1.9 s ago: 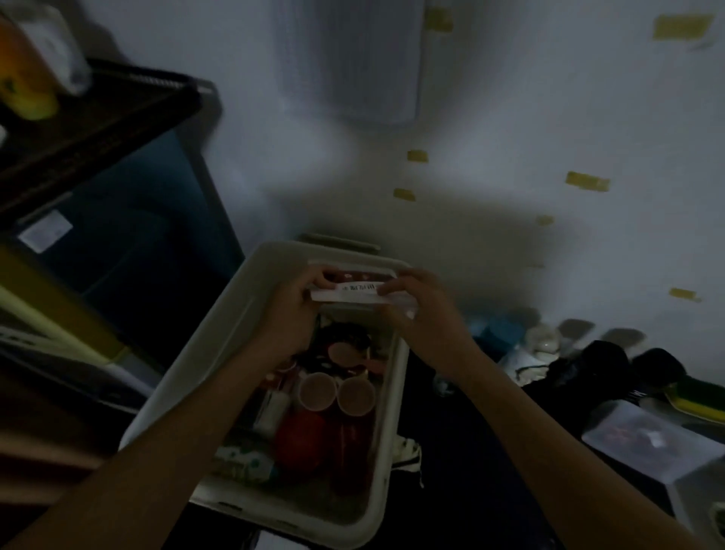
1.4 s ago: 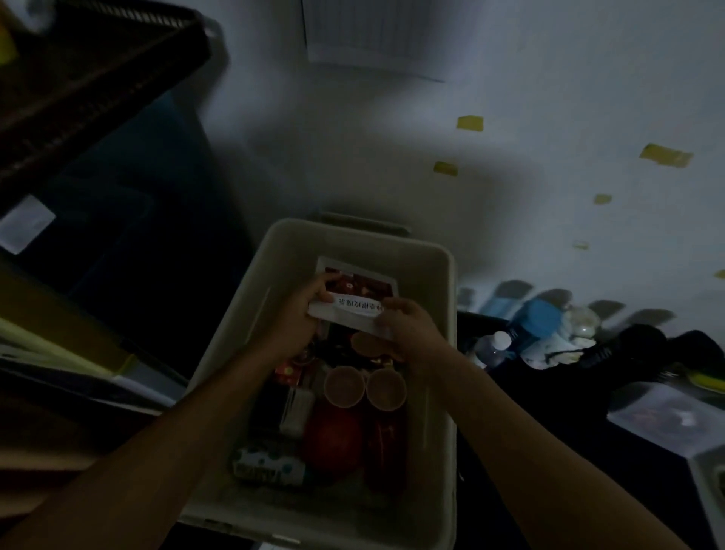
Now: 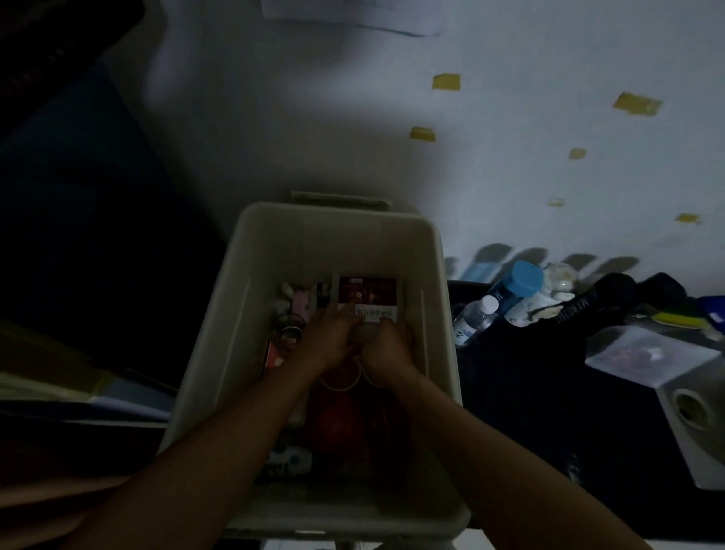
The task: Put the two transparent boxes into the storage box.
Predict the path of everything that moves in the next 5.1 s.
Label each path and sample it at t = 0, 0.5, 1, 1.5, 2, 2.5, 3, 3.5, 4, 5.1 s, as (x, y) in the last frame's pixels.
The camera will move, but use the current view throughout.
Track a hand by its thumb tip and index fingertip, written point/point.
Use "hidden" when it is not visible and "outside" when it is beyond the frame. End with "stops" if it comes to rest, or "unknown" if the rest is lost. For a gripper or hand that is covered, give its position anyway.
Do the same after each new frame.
transparent box with bright red label: (648, 355) (648, 355) (648, 355) (648, 355) (627, 356) (611, 360) (561, 301) (400, 265) (336, 257) (300, 289)
left hand: (363, 341)/(365, 314) (398, 313)/(401, 281) (552, 297)/(558, 262) (664, 352)/(668, 323) (651, 362)/(648, 335) (681, 357)/(653, 334) (629, 301)/(600, 294) (440, 286)/(418, 255) (329, 289)/(316, 258) (299, 334)/(317, 293)
right hand: (362, 344)/(364, 331) (404, 320)/(393, 295) (578, 301)/(580, 265) (679, 346)/(675, 324) (673, 352)/(659, 342) (673, 346)/(670, 338) (658, 283)/(642, 283) (457, 256)/(448, 255) (377, 249)/(384, 241) (326, 295)/(333, 291)

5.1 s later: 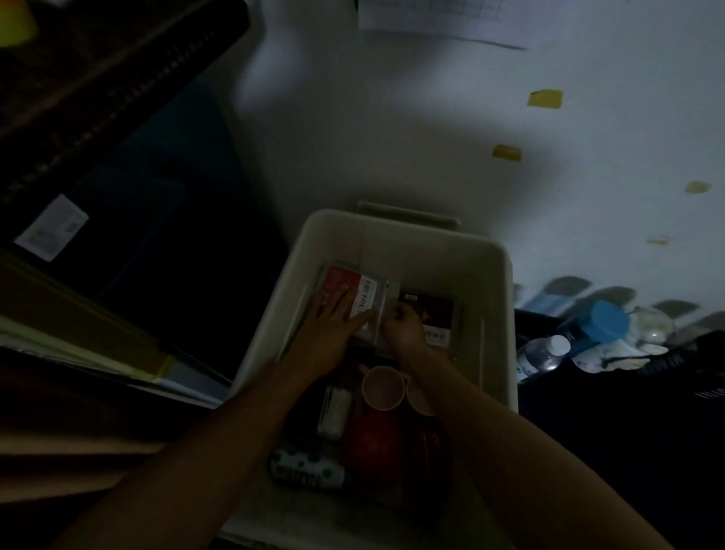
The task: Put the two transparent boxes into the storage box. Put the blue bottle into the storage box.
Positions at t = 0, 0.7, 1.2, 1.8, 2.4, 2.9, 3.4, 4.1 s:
blue bottle: (589, 330) (589, 330) (589, 330) (589, 330) (589, 330) (581, 332) (637, 316) (595, 274)
left hand: (347, 346)/(371, 307) (359, 346)/(372, 303) (390, 356)/(402, 303) (513, 331)/(524, 271) (638, 368)/(651, 320) (609, 374)/(601, 333) (646, 363)/(618, 305) (607, 305)/(570, 242)
right hand: (380, 310)/(386, 306) (383, 330)/(387, 314) (413, 348)/(409, 322) (537, 319)/(539, 274) (680, 357)/(677, 325) (603, 343)/(613, 320) (659, 328)/(687, 309) (664, 300)/(709, 274)

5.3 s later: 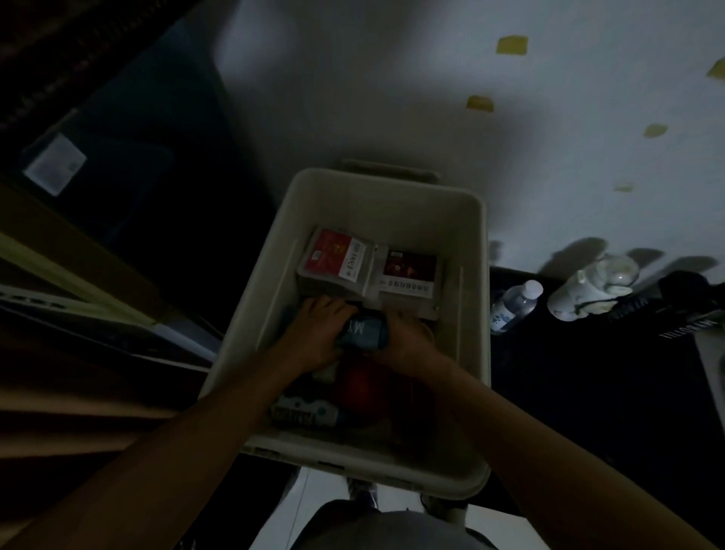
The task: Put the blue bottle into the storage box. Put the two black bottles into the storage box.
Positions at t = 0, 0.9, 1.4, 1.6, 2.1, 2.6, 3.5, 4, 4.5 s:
blue bottle: (356, 330) (375, 328) stops
black bottle with white lettering: (657, 299) (657, 299) (657, 299) (657, 299) (657, 299) (657, 299) (662, 311) (647, 285) (478, 265)
left hand: (347, 348)/(357, 310) (357, 351)/(368, 310) (393, 326)/(398, 285) (419, 304)/(426, 266) (563, 310)/(567, 272) (640, 329)/(638, 296) (677, 343)/(673, 301) (654, 320)/(638, 249) (487, 293)/(477, 240)
right hand: (360, 355)/(373, 317) (394, 347)/(409, 316) (406, 320)/(415, 280) (444, 300)/(446, 266) (594, 309)/(597, 277) (674, 315)/(669, 292) (684, 339)/(690, 300) outside (545, 298)/(558, 262)

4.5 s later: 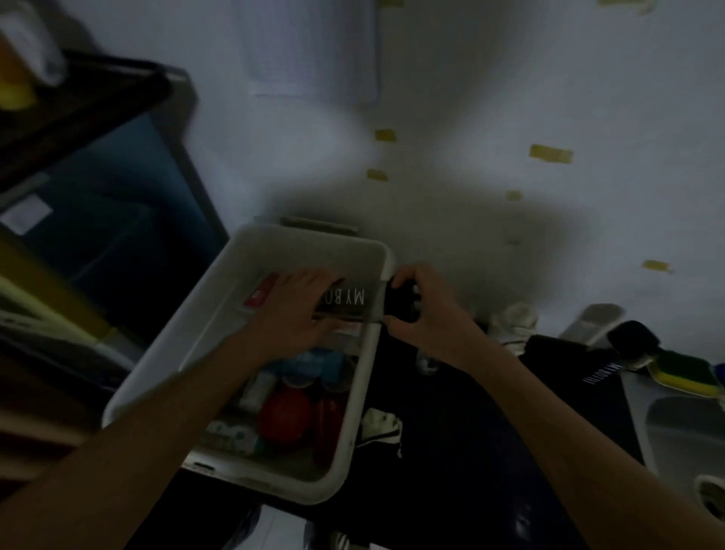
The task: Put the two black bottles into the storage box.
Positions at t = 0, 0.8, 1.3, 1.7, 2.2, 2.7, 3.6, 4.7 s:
black bottle with white lettering: (353, 298) (271, 375) (275, 384) (273, 382) (267, 382) stops
black bottle with strap: (618, 353) (618, 353) (618, 353) (618, 353) (618, 353) (618, 353) (617, 354) (382, 297)
left hand: (345, 318)/(345, 276) (250, 394)/(266, 353) (251, 396)/(273, 357) (257, 397)/(276, 353) (336, 330)/(345, 299) (488, 340)/(497, 312) (575, 368)/(581, 340) (367, 323)/(373, 268)
right hand: (386, 322)/(395, 292) (273, 398)/(283, 362) (276, 395)/(283, 370) (275, 387)/(283, 366) (362, 329)/(362, 314) (529, 344)/(527, 321) (623, 359)/(618, 336) (399, 325)/(413, 298)

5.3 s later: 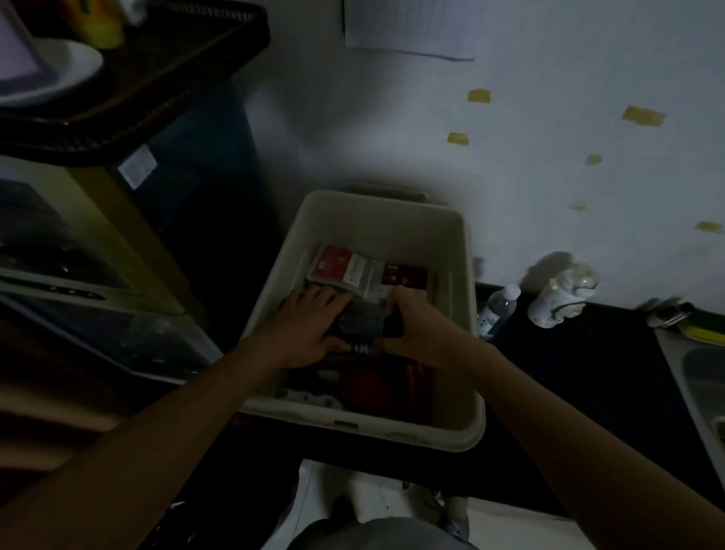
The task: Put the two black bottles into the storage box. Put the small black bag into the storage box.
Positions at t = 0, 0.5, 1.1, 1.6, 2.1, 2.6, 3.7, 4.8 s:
black bottle with strap: (361, 321) (349, 368) (343, 378) (354, 369) (344, 385) stops
small black bag with cream trim: hidden hidden hidden hidden hidden hidden (463, 417) (543, 384)
left hand: (351, 341)/(354, 292) (332, 387)/(346, 350) (327, 390)/(342, 364) (340, 381)/(346, 359) (419, 357)/(426, 327) (564, 381)/(558, 354) (497, 471)/(453, 432) (546, 431)/(515, 389)
right hand: (378, 345)/(388, 317) (367, 389)/(369, 361) (361, 393)/(353, 364) (366, 379)/(365, 364) (450, 326)/(444, 310) (553, 344)/(541, 330) (471, 413)/(453, 381) (541, 351)/(536, 337)

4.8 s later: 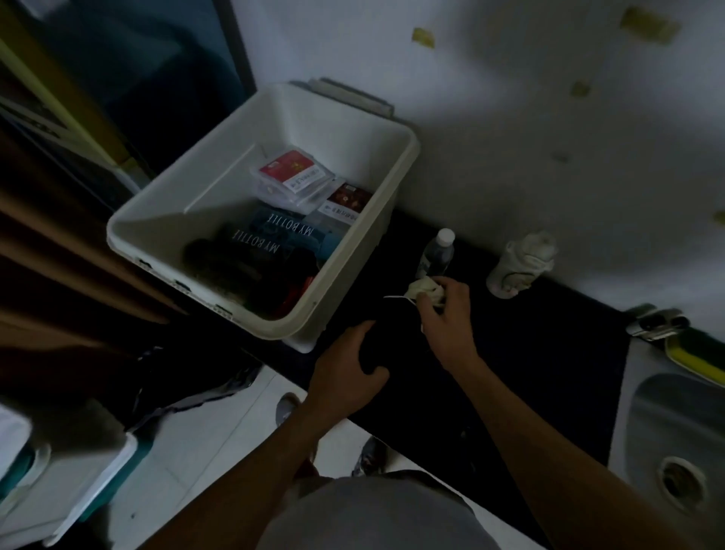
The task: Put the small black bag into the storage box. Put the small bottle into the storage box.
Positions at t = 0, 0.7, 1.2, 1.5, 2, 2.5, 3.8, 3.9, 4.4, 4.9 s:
small black bag with cream trim: (399, 323) (427, 242) (332, 186) (290, 173) (293, 195) (326, 178) (332, 172) stops
left hand: (383, 366)/(375, 322) (394, 290)/(397, 223) (297, 221)/(300, 161) (252, 194)/(261, 150) (247, 199)/(272, 169) (287, 171)/(314, 154) (305, 182)/(324, 152) (311, 184)/(330, 154) (395, 224)/(411, 192) (416, 267)/(429, 240)
right hand: (423, 297)/(430, 284) (485, 207)/(493, 197) (353, 161)/(384, 137) (300, 148)/(333, 130) (301, 181)/(337, 172) (322, 177)/(356, 171) (330, 175)/(356, 155) (335, 173)/(359, 147) (433, 228)/(447, 201) (440, 240)/(444, 241)

